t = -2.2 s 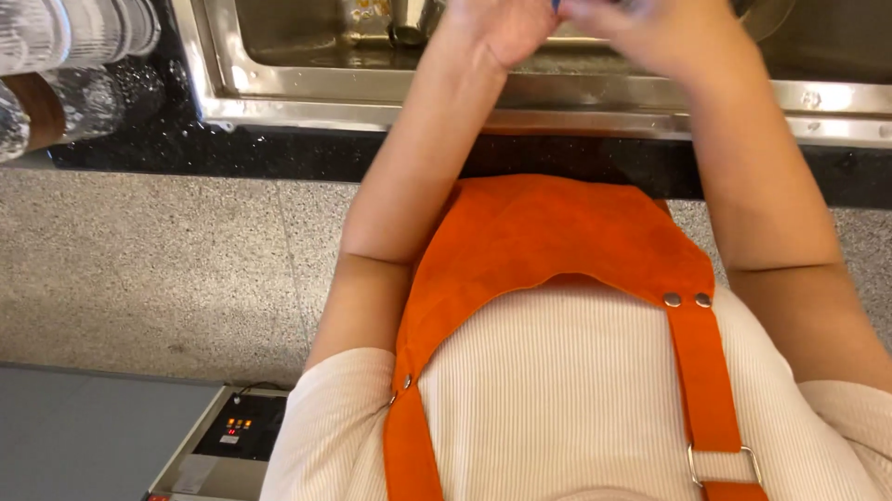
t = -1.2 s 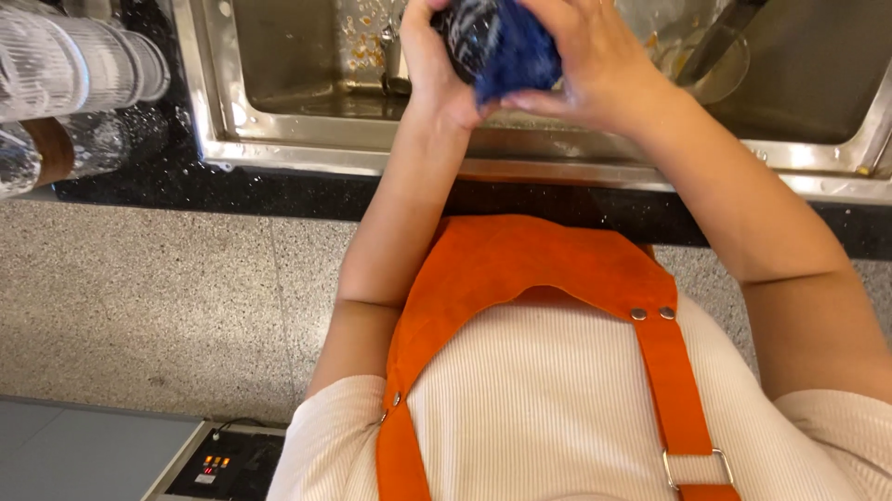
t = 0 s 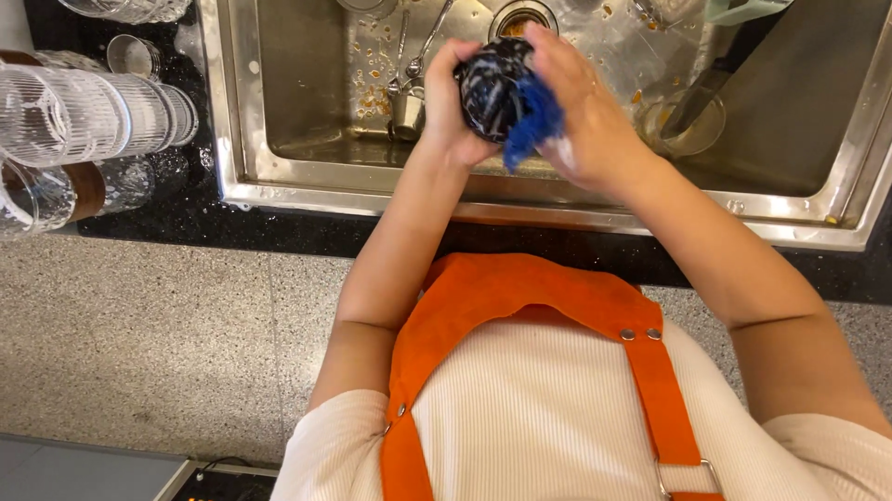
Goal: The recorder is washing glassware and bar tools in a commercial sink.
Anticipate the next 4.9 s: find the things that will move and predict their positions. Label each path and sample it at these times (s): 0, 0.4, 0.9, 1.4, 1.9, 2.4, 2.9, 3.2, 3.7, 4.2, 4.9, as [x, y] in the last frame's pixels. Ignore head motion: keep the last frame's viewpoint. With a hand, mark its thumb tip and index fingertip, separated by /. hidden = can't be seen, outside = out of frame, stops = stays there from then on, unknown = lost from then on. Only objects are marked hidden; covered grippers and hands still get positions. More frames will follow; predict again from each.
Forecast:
black plastic citrus juicer top: [493, 92] [553, 125] [567, 134] [554, 72] [577, 107] [583, 116] [586, 120] [584, 109] [559, 94] [513, 58] [551, 47]
blue scrubbing cloth: [534, 118] [606, 64] [597, 98] [608, 100] [602, 130] [611, 164] [613, 148] [624, 116] [613, 67] [624, 104] [500, 85]
left hand: [480, 43]/[524, 58] [544, 100]/[540, 95] [543, 110]/[534, 107] [495, 30]/[556, 12] [586, 87]/[601, 54] [589, 160]/[616, 110] [581, 173]/[601, 115] [519, 50]/outside [569, 111]/[570, 35] [439, 12]/[540, 11] [497, 28]/[542, 42]
right hand: [524, 128]/[540, 50] [609, 82]/[578, 46] [616, 78]/[578, 87] [599, 126]/[632, 24] [571, 98]/[611, 57] [598, 72]/[552, 46] [584, 76]/[566, 64] [606, 98]/[602, 36] [581, 76]/[590, 35] [670, 57]/[630, 49] [547, 113]/[525, 87]

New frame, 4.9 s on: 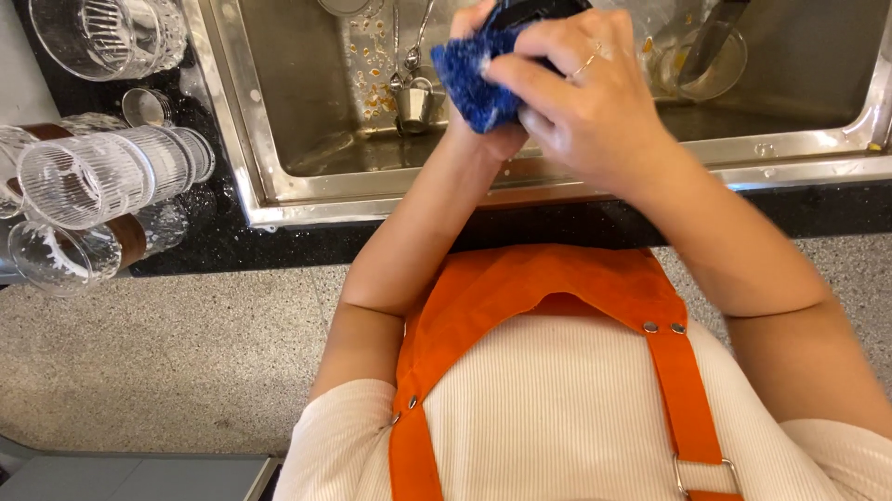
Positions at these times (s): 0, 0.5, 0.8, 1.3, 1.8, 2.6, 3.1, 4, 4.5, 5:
black plastic citrus juicer top: [530, 21] [551, 64] [541, 80] [530, 40] [552, 2] outside outside outside outside outside
blue scrubbing cloth: [477, 81] [596, 61] [569, 19] [604, 30] outside outside outside stops
left hand: [467, 13]/[519, 18] [514, 0]/[566, 24] [501, 20]/[554, 32] outside outside outside outside outside outside outside
right hand: [533, 100]/[500, 80] [625, 63]/[633, 57] [584, 54]/[575, 53] [632, 66]/[590, 53] outside outside outside outside unknown

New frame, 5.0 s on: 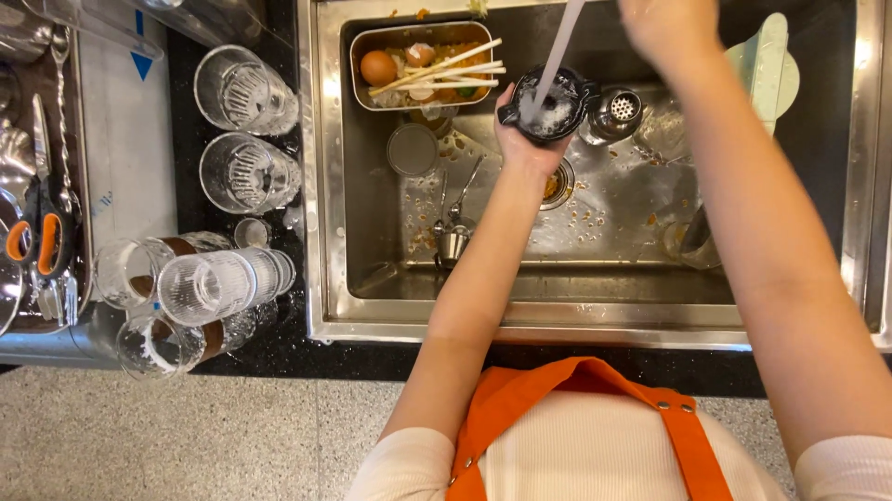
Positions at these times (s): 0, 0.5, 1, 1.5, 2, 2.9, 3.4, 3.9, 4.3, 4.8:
black plastic citrus juicer top: [548, 104] [537, 109] [543, 95] [553, 113] [539, 116] [521, 122] [540, 123] [529, 116] [554, 96] [538, 94]
left hand: [510, 88]/[540, 79] [510, 96]/[531, 79] [507, 84]/[522, 55] [548, 120]/[541, 92] [515, 86]/[524, 96] [512, 103]/[522, 94] [526, 114]/[510, 83] [509, 100]/[510, 100] [551, 120]/[538, 105] [495, 85]/[496, 83]

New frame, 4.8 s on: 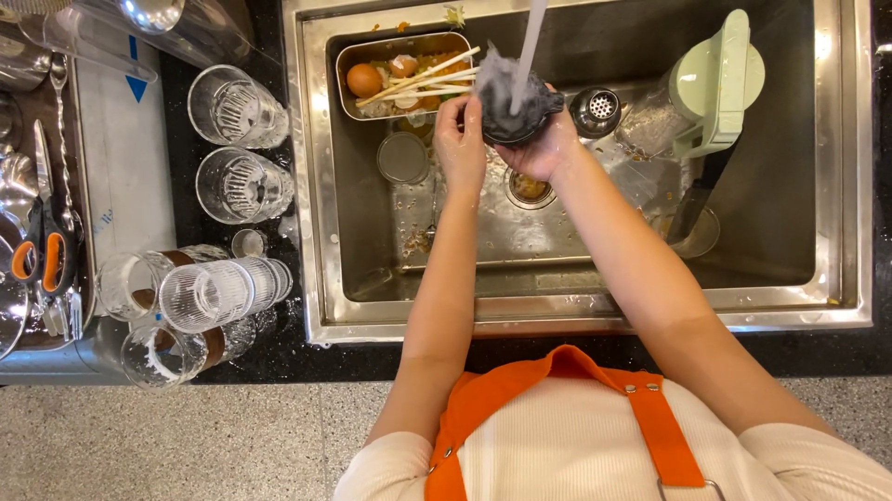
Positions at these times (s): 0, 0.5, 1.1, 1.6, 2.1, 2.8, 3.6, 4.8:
black plastic citrus juicer top: [516, 109] [517, 112] [509, 121] [510, 134] [516, 133] [558, 144] [274, 201] [17, 179]
left hand: [474, 101]/[474, 99] [477, 108]/[482, 104] [471, 104]/[509, 100] [472, 112]/[501, 116] [472, 106]/[494, 114] [498, 146]/[500, 157] [329, 234]/[238, 193] [101, 234]/[3, 209]
right hand: [551, 83]/[497, 97] [543, 72]/[513, 86] [533, 102]/[529, 80] unknown

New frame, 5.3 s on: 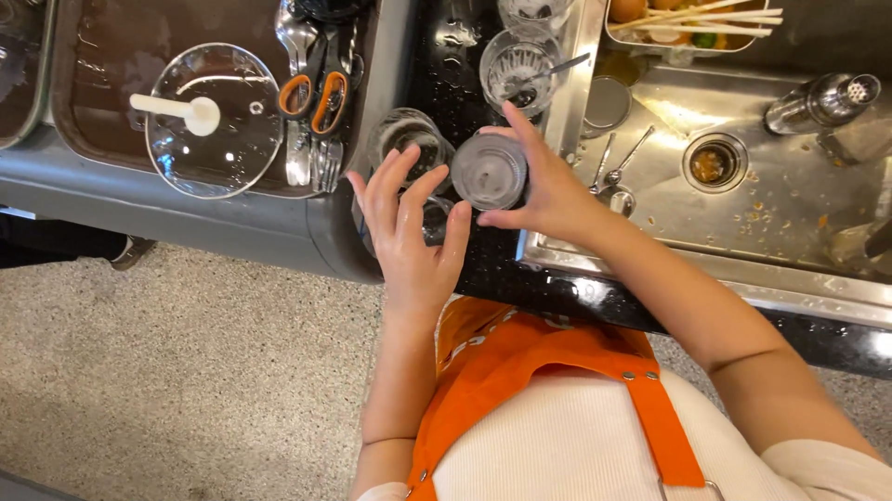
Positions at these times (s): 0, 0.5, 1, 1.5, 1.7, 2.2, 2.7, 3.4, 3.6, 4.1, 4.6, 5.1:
ribbed clear drinking glass: [489, 171] [595, 156] [834, 146] [826, 139] [824, 130] [811, 122] [803, 110] [774, 107] [750, 97] [774, 111] [745, 103] [753, 87]
left hand: [463, 201]/[441, 171] [550, 197]/[539, 173] [783, 135]/[782, 119] outside outside outside [813, 42]/[829, 28] [760, 97]/[760, 81] [706, 78]/[748, 97] [792, 102]/[796, 61] [769, 122]/[757, 101] [761, 87]/[749, 94]
right hand: [486, 229]/[503, 106] [563, 212]/[633, 71] [759, 190]/[869, 99] [770, 176]/[830, 105] [768, 165]/[818, 91] [758, 153]/[810, 84] [760, 133]/[808, 73] [784, 89]/[771, 89] [729, 106]/[791, 68] [800, 69]/[755, 81] [746, 97]/[709, 99] [850, 7]/[806, 22]

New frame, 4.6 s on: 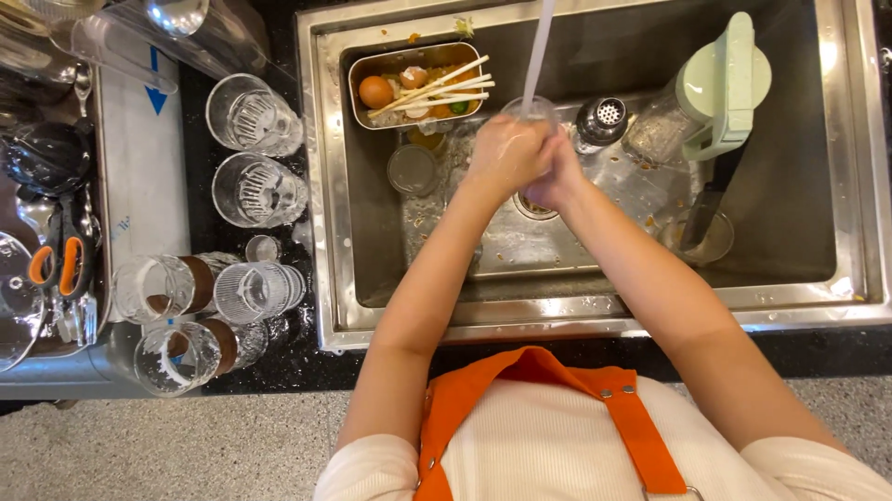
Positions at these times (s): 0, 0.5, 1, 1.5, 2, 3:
ribbed clear drinking glass: [531, 128] [525, 117] [523, 123] [528, 94] [515, 97] [543, 100]
left hand: [556, 141]/[541, 123] [537, 112]/[536, 117] [552, 139]/[540, 135] [536, 109]/[537, 106] [507, 95]/[509, 97] [523, 132]/[523, 133]
right hand: [545, 116]/[517, 124] [593, 14]/[569, 34] outside [558, 74]/[546, 80] [520, 82]/[519, 86] [537, 111]/[553, 67]

